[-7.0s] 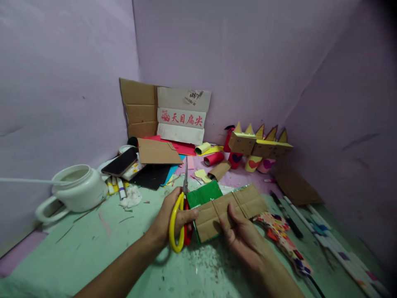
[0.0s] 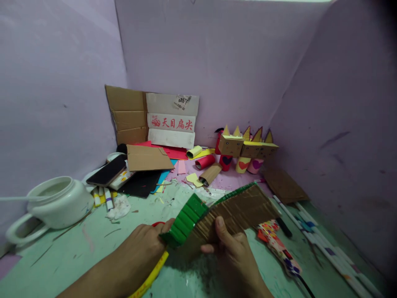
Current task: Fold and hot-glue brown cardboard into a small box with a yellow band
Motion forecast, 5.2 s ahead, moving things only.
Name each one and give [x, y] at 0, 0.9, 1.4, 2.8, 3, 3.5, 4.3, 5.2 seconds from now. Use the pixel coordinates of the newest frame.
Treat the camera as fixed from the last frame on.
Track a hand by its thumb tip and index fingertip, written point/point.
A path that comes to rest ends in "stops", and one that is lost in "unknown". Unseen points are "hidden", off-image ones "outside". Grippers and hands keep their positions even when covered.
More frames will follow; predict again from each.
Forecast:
plain brown cardboard strip: [228, 221] [221, 215] [186, 226] [205, 211] [199, 216] stops
green printed cardboard strip with yellow patch: [214, 204] [214, 202] [172, 222] [171, 206] [170, 203] [163, 195] [199, 202] [180, 240]
small green and brown cardboard piece: hidden [186, 295] [186, 295] [186, 295] [186, 295] [206, 241] hidden [203, 196]
right hand: [215, 215]/[207, 222] [219, 210]/[220, 206] [190, 218]/[181, 212] [214, 202]/[218, 201] [203, 227]/[204, 222] [206, 234]/[211, 235] [197, 210]/[200, 203] [183, 238]/[181, 231]

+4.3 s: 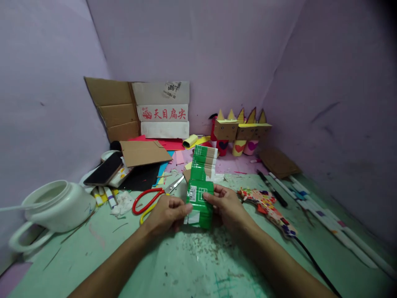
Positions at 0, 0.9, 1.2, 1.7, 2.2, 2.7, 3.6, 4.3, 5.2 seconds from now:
plain brown cardboard strip: [188, 173] [188, 173] [188, 173] [188, 173] [188, 173] [188, 173] [188, 173] [200, 200] [224, 198]
green printed cardboard strip with yellow patch: [201, 187] [188, 224] [195, 232] [195, 234] [157, 221] [130, 225] [133, 224] [161, 225] [183, 225]
small green and brown cardboard piece: hidden [206, 179] [206, 179] [206, 179] [206, 179] [206, 179] [202, 181] [237, 163] [237, 163]
left hand: [196, 204]/[187, 220] [188, 194]/[184, 199] [198, 207]/[196, 209] [194, 196]/[193, 210] [172, 185]/[168, 202] [174, 194]/[158, 205] [160, 185]/[151, 198] [158, 177]/[164, 188] [175, 182]/[180, 194]
right hand: [201, 195]/[202, 188] [190, 221]/[187, 216] [197, 196]/[200, 197] [199, 194]/[202, 200] [204, 189]/[210, 193] [203, 189]/[205, 196] [205, 188]/[211, 176] [199, 183]/[206, 179] [230, 183]/[227, 184]

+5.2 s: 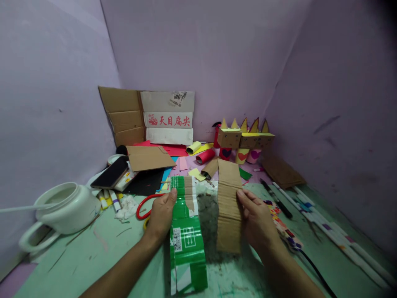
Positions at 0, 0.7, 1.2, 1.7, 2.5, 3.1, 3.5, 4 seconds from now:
plain brown cardboard strip: [230, 206] [197, 217] [199, 223] [205, 230] [212, 220] [211, 219] [202, 224] [190, 205]
green printed cardboard strip with yellow patch: [187, 232] [182, 242] [184, 210] [187, 218] hidden hidden [215, 237] [201, 213]
left hand: [180, 188]/[184, 201] [191, 195]/[194, 192] [196, 202]/[196, 190] [203, 208]/[204, 198] [207, 209]/[207, 198] [206, 206]/[211, 200] [209, 215]/[207, 211] [195, 201]/[191, 195]
right hand: [234, 192]/[231, 192] [201, 208]/[207, 219] [199, 208]/[207, 215] unknown

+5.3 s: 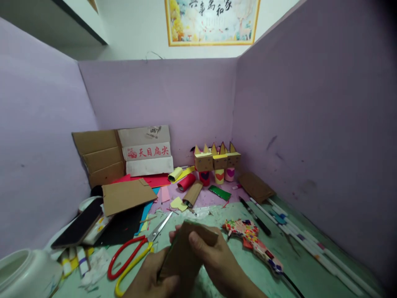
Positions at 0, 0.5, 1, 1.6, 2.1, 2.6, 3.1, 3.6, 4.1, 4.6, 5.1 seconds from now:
plain brown cardboard strip: [185, 255] hidden hidden [186, 221] [160, 239] [174, 255] [173, 249] [170, 249] [180, 274] [197, 278] [199, 267]
green printed cardboard strip with yellow patch: [169, 252] [178, 241] [175, 259] [163, 242] [144, 237] [146, 218] [153, 235] [151, 231] [160, 246] [179, 250] [181, 251]
left hand: [183, 274]/[186, 272] [159, 231]/[171, 236] [178, 252]/[183, 240] [175, 261]/[168, 221] [157, 234]/[163, 231] [157, 226]/[159, 222] [178, 238]/[175, 231] [176, 235]/[173, 232] [187, 252]/[187, 241] [209, 275]/[209, 259] [213, 278]/[211, 269]
right hand: [189, 234]/[174, 231] [167, 293]/outside [195, 253]/[187, 235] [183, 232]/[162, 211] [167, 260]/[165, 223] [179, 257]/[179, 266] [173, 256]/[171, 271] [175, 270]/[180, 288] [187, 248]/[186, 256] [190, 232]/[186, 232] [190, 236]/[186, 234]

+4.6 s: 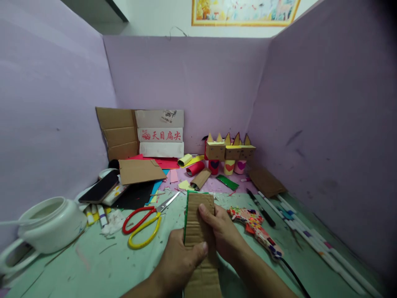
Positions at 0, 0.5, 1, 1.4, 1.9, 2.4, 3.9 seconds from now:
scissors with red and yellow handles: [151, 216] [151, 216] [153, 217] [152, 217] [143, 228] [165, 238] [164, 246]
plain brown cardboard strip: [201, 244] [203, 237] [222, 232] [223, 240] [226, 239] [218, 242] [214, 245]
green printed cardboard strip with yellow patch: [186, 220] [188, 221] [200, 219] [198, 224] [201, 222] [201, 215] [196, 223]
left hand: [211, 244]/[212, 234] [215, 247]/[212, 242] [156, 212]/[160, 218] [142, 230]/[155, 209] [149, 231]/[156, 222] [149, 261]/[177, 221] [155, 258]/[170, 244]
right hand: [199, 205]/[193, 207] [199, 209]/[193, 208] [208, 208]/[203, 207] [208, 215]/[202, 212] [212, 218]/[207, 217] [208, 229]/[207, 233] [203, 238]/[214, 245]

